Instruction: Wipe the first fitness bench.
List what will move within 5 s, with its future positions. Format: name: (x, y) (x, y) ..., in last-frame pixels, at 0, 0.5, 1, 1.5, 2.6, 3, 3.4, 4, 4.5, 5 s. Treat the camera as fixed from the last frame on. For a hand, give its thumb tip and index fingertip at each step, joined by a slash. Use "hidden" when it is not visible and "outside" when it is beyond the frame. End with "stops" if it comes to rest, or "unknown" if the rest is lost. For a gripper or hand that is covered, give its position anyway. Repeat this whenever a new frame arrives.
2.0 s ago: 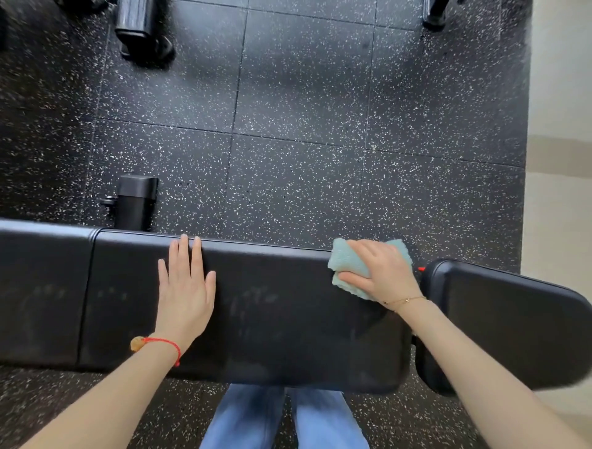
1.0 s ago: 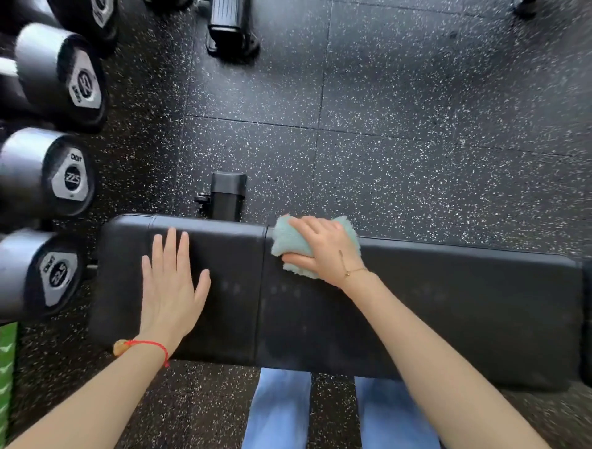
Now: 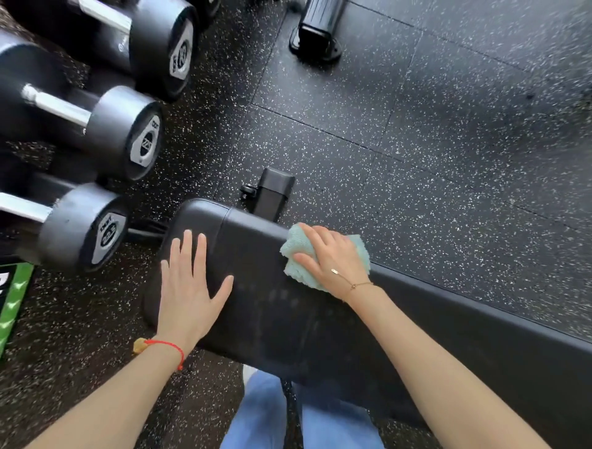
light green cleaning cloth: (319, 256) (278, 241) (194, 215) (251, 223) (309, 244) (377, 275) (403, 284) (390, 283) (558, 349) outside
left hand: (227, 277)/(198, 239) (199, 292)/(182, 246) (188, 296)/(181, 247) (201, 292)/(183, 248) (261, 280)/(234, 241) (283, 290)/(256, 253) (295, 294)/(265, 259) (356, 329)/(333, 285) (483, 356)/(459, 314) (507, 366)/(504, 331)
right hand: (296, 254)/(301, 227) (263, 241)/(276, 215) (174, 214)/(190, 194) (238, 225)/(255, 199) (301, 250)/(308, 230) (366, 278)/(372, 253) (393, 286)/(394, 265) (384, 282)/(387, 262) (559, 350)/(551, 327) outside/(588, 342)

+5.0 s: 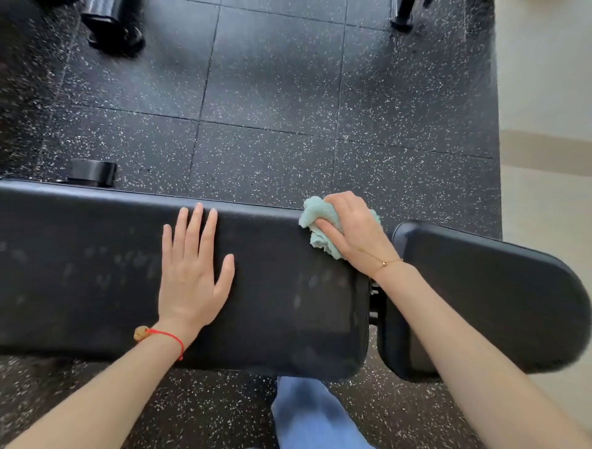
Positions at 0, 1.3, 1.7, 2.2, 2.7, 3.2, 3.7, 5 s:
light green cleaning cloth: (330, 225) (310, 344) (314, 314) (315, 309) (421, 340) (420, 284) (444, 277) (478, 260)
left hand: (226, 255)/(209, 215) (237, 301)/(230, 262) (237, 297)/(229, 261) (237, 299)/(229, 263) (319, 320)/(311, 283) (346, 313)/(333, 273) (342, 307)/(334, 272) (365, 298)/(343, 260)
right hand: (319, 221)/(325, 208) (289, 363)/(287, 325) (291, 327)/(291, 294) (297, 323)/(298, 299) (402, 346)/(407, 321) (394, 289)/(405, 259) (422, 287)/(425, 256) (472, 271)/(464, 238)

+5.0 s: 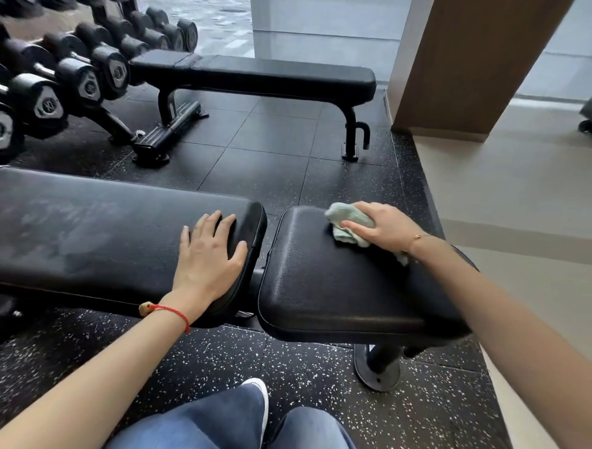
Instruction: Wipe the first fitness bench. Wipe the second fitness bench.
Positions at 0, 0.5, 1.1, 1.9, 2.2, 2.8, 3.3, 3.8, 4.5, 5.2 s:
light green cleaning cloth: (355, 227) (400, 239) (452, 303) (432, 279) (398, 258) outside hidden outside outside outside
left hand: (242, 242)/(231, 217) (314, 256)/(309, 225) (334, 270)/(328, 237) (330, 268)/(328, 236) (330, 265)/(326, 238) outside outside outside outside outside
right hand: (342, 225)/(346, 216) (388, 234)/(394, 229) (434, 311)/(436, 283) (412, 274)/(409, 254) (376, 266)/(372, 245) outside unknown

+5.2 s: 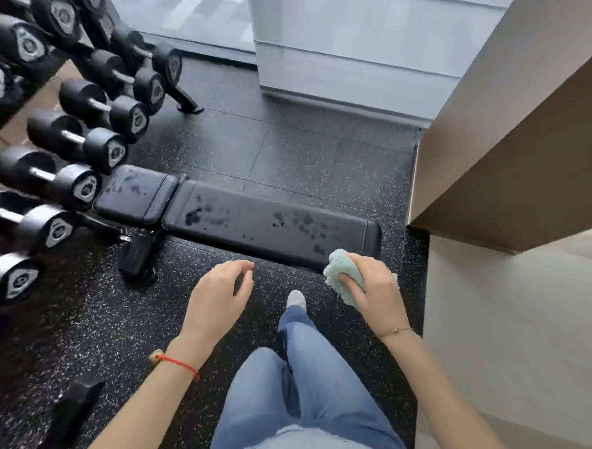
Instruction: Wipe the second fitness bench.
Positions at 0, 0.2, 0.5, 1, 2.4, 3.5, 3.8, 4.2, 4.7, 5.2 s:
light green cleaning cloth: (349, 277) (338, 235) (322, 221) (307, 233) (308, 226) (294, 250) (317, 229) (331, 233) (356, 255) (364, 242)
left hand: (246, 277)/(250, 268) (260, 228)/(261, 223) (271, 222)/(271, 219) (267, 229)/(266, 216) (268, 230)/(266, 217) (268, 230)/(267, 217) (268, 230)/(267, 217) (268, 229)/(267, 216) (314, 248)/(317, 234) (318, 250)/(320, 234)
right hand: (343, 276)/(346, 257) (333, 235)/(338, 221) (317, 222)/(322, 211) (298, 237)/(299, 227) (295, 230)/(300, 215) (283, 256)/(284, 240) (302, 230)/(309, 217) (316, 230)/(325, 217) (341, 250)/(355, 238) (351, 236)/(361, 225)

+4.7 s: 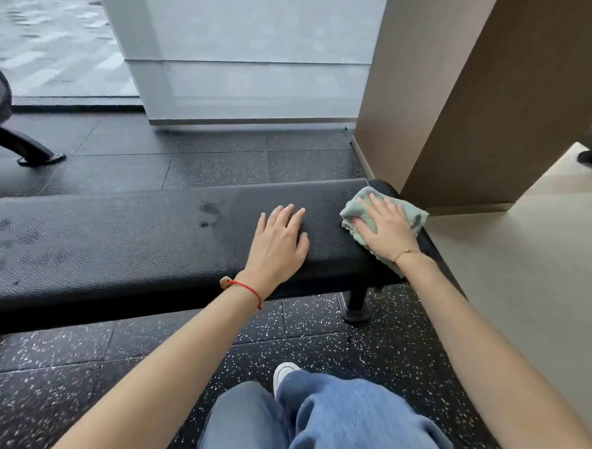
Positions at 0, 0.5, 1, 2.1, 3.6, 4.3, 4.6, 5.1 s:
light green cleaning cloth: (382, 222) (378, 203) (369, 198) (398, 218) (366, 235) (378, 241) (376, 245) (261, 252)
left hand: (303, 232)/(299, 207) (313, 233)/(303, 209) (312, 234)/(304, 208) (363, 220)/(347, 197) (231, 232)/(215, 215) (212, 234)/(198, 212) (213, 233)/(197, 209) (156, 231)/(150, 212)
right hand: (355, 218)/(364, 197) (355, 199)/(360, 179) (350, 200)/(346, 178) (394, 208)/(398, 195) (344, 259)/(327, 225) (354, 280)/(352, 230) (348, 282)/(349, 231) (242, 296)/(238, 242)

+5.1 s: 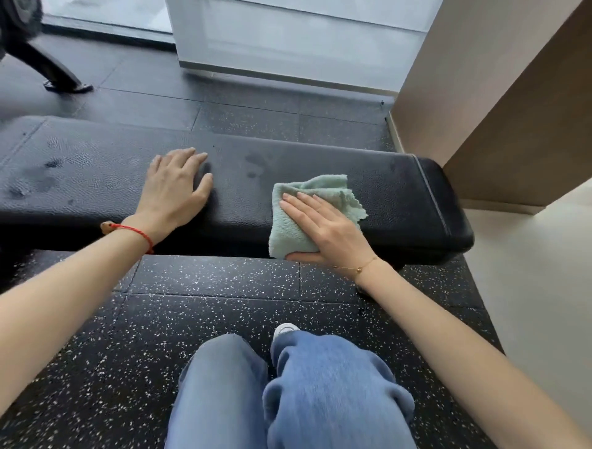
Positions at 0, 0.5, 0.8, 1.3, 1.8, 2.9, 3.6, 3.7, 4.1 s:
light green cleaning cloth: (311, 214) (299, 211) (332, 211) (302, 173) (280, 150) (227, 165) (232, 186) (256, 160) (275, 186)
left hand: (209, 175)/(201, 156) (200, 179)/(192, 158) (201, 179)/(192, 156) (160, 173)/(150, 152) (152, 172)/(140, 150) stops
right hand: (286, 253)/(289, 200) (275, 253)/(277, 197) (290, 252)/(299, 196) (264, 178)/(276, 148) (246, 152)/(254, 127) (190, 180)/(196, 144) (205, 209)/(197, 171) (220, 167)/(223, 137) (244, 201)/(241, 167)

